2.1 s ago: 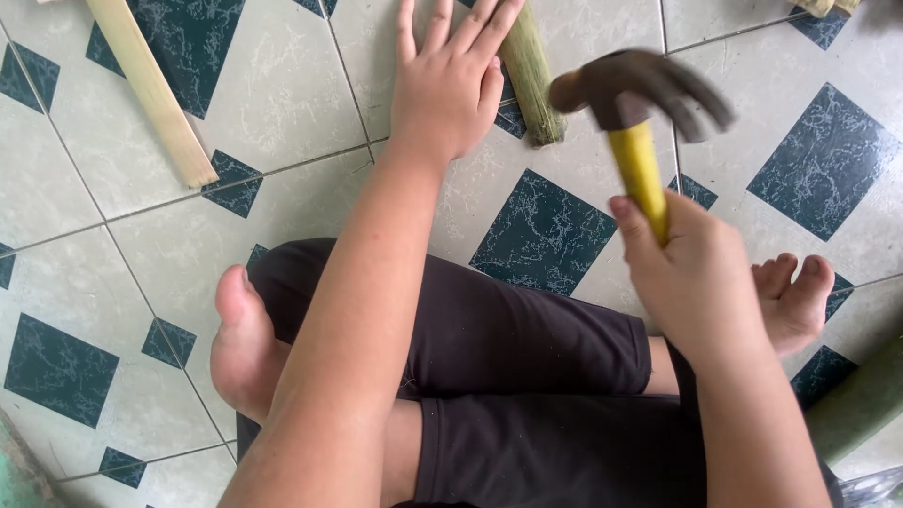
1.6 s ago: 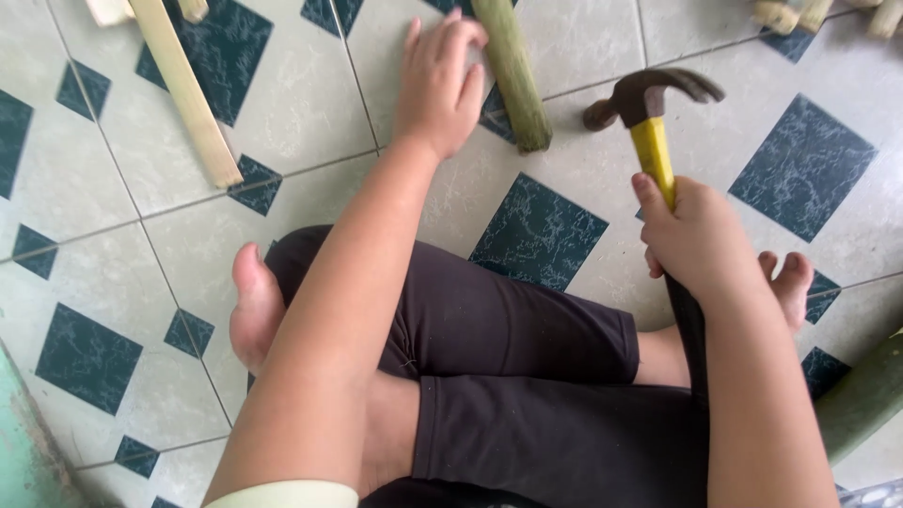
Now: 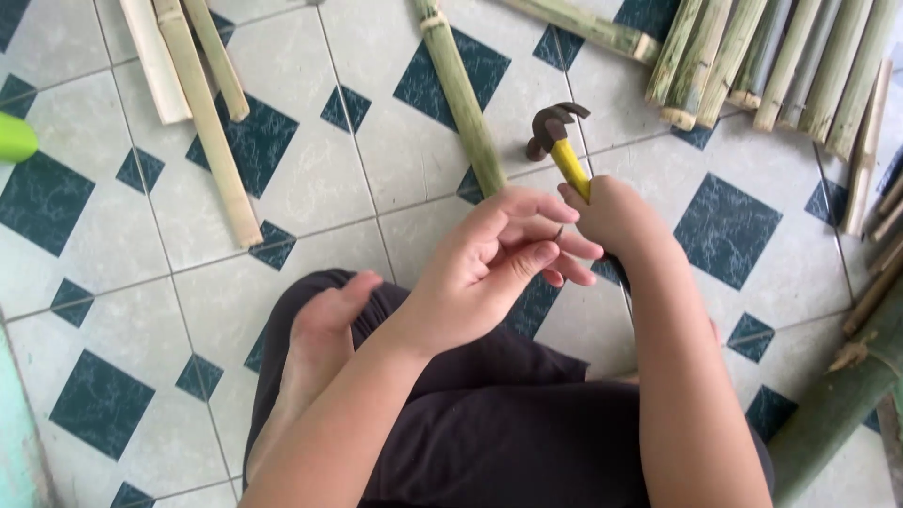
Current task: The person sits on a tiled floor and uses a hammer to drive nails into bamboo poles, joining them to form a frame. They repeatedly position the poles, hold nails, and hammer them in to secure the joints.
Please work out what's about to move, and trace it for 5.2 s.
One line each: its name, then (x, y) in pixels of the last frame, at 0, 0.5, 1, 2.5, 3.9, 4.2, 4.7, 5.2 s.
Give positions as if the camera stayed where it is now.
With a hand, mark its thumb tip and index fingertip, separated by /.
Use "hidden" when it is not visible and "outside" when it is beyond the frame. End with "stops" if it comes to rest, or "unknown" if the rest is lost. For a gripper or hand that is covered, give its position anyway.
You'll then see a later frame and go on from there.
claw hammer with yellow and black handle: (573, 171) (561, 165) (563, 165) (557, 168) (559, 183) stops
small dark nail: (559, 233) (574, 206) (584, 205) (492, 159) hidden hidden hidden hidden
left hand: (556, 251)/(568, 220) (573, 217)/(582, 189) (580, 216)/(593, 206) (487, 158)/(495, 147) (502, 169)/(510, 168) stops
right hand: (565, 197)/(584, 227) (556, 202)/(570, 220) (560, 208)/(573, 218) (561, 194)/(580, 205) (562, 205)/(579, 217) stops

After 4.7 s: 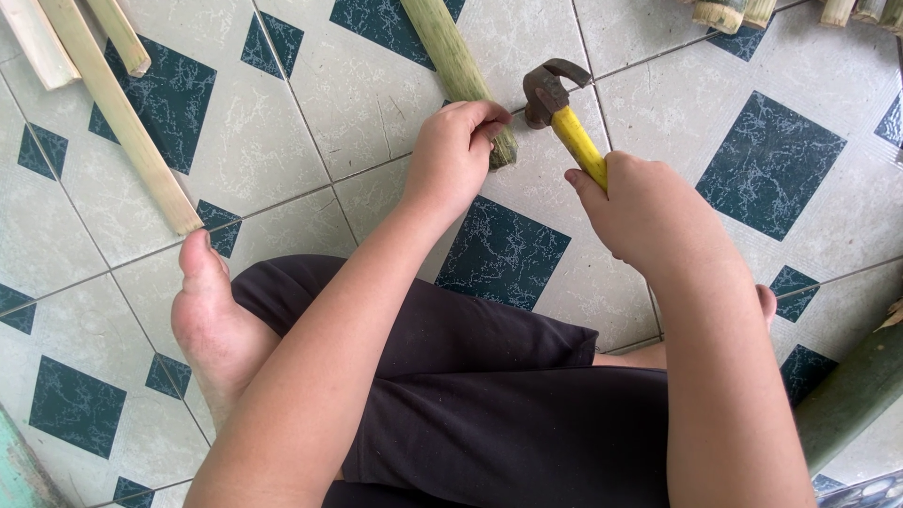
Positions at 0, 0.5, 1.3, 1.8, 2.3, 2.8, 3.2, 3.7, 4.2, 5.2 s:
claw hammer with yellow and black handle: (580, 144) (578, 143) (575, 145) (593, 138) (646, 144) (659, 129) (678, 120) (637, 103) (609, 114) (627, 108)
green bamboo strip: (447, 51) (447, 51) (447, 51) (447, 51) (454, 68) (491, 42) (490, 23) (472, 13) (468, 1) (471, 5)
left hand: (496, 127)/(510, 124) (495, 127)/(505, 126) (492, 128)/(501, 120) (505, 131)/(503, 128) (497, 132)/(494, 134) (536, 88)/(534, 85) (552, 62)/(546, 60) (548, 58)/(539, 56) (547, 57)/(541, 50) (556, 47)/(537, 52)
right hand: (585, 177)/(609, 187) (582, 176)/(607, 185) (573, 176)/(607, 198) (587, 162)/(615, 189) (639, 171)/(654, 200) (649, 150)/(660, 181) (661, 138)/(670, 169) (619, 127)/(633, 164) (594, 141)/(613, 165) (600, 130)/(618, 160)

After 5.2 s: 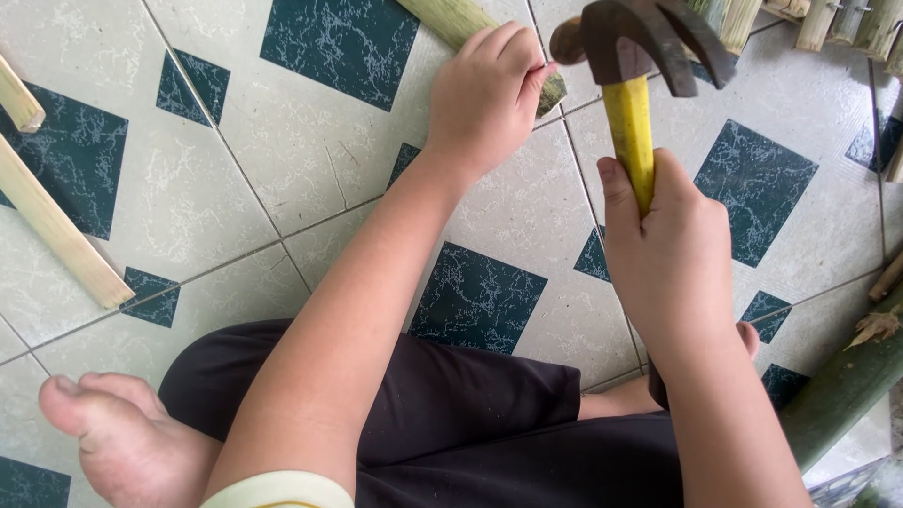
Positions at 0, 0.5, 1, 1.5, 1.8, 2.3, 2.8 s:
claw hammer with yellow and black handle: (632, 141) (616, 147) (625, 146) (611, 152) (629, 145) (641, 149) (622, 142)
green bamboo strip: (451, 17) (438, 12) (439, 8) (432, 13) (434, 10) (421, 8) (486, 65)
small dark nail: (543, 66) (535, 77) (539, 74) (538, 75) (537, 75) (532, 83) (532, 83)
left hand: (546, 60)/(526, 68) (536, 69)/(527, 69) (536, 70)/(525, 74) (529, 75)/(523, 77) (535, 76)/(521, 77) (490, 53)/(514, 33) (479, 32)/outside
right hand: (603, 166)/(621, 197) (591, 175)/(611, 204) (597, 178)/(618, 205) (589, 184)/(607, 211) (600, 175)/(611, 205) (616, 172)/(629, 216) (598, 167)/(616, 205)

